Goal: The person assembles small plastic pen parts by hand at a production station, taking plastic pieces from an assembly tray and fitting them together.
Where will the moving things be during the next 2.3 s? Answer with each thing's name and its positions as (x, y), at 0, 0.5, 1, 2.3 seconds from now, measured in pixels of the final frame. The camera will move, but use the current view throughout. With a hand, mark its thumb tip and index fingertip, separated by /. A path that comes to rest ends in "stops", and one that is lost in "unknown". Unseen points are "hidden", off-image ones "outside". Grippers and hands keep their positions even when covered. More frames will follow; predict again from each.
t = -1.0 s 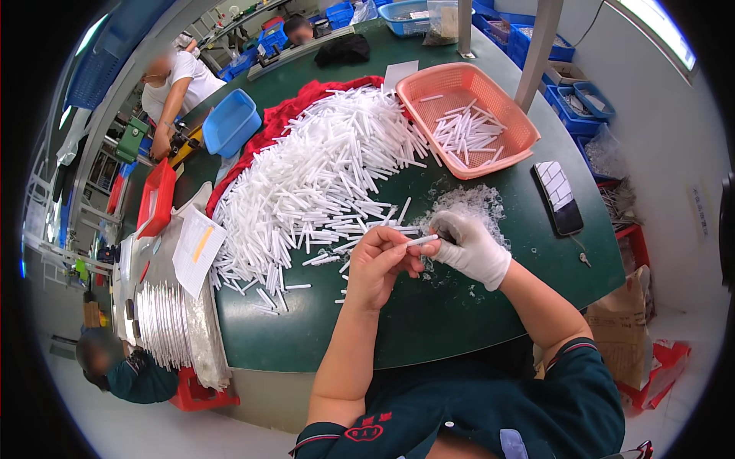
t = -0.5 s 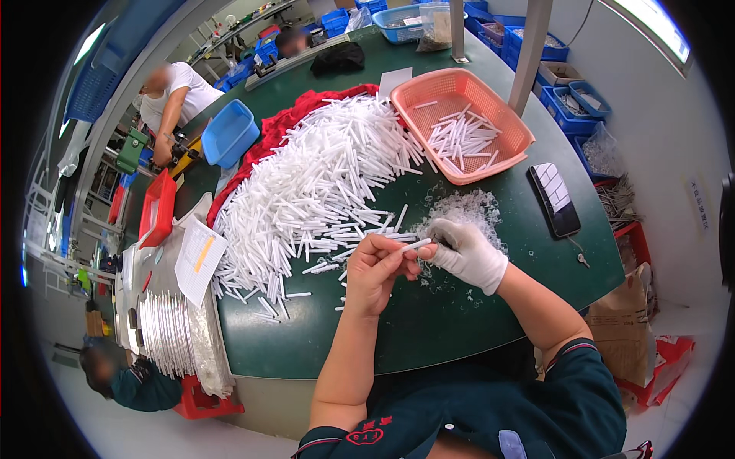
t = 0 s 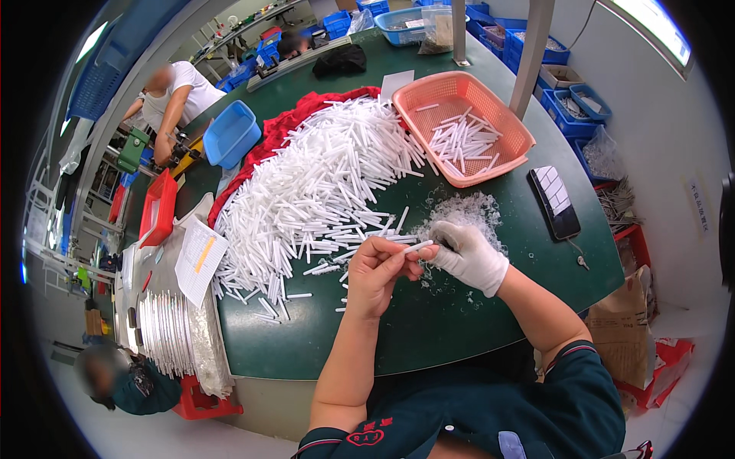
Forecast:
right hand: (422, 253)/(433, 247) (421, 252)/(434, 246) (420, 257)/(435, 256) (434, 238)/(435, 244)

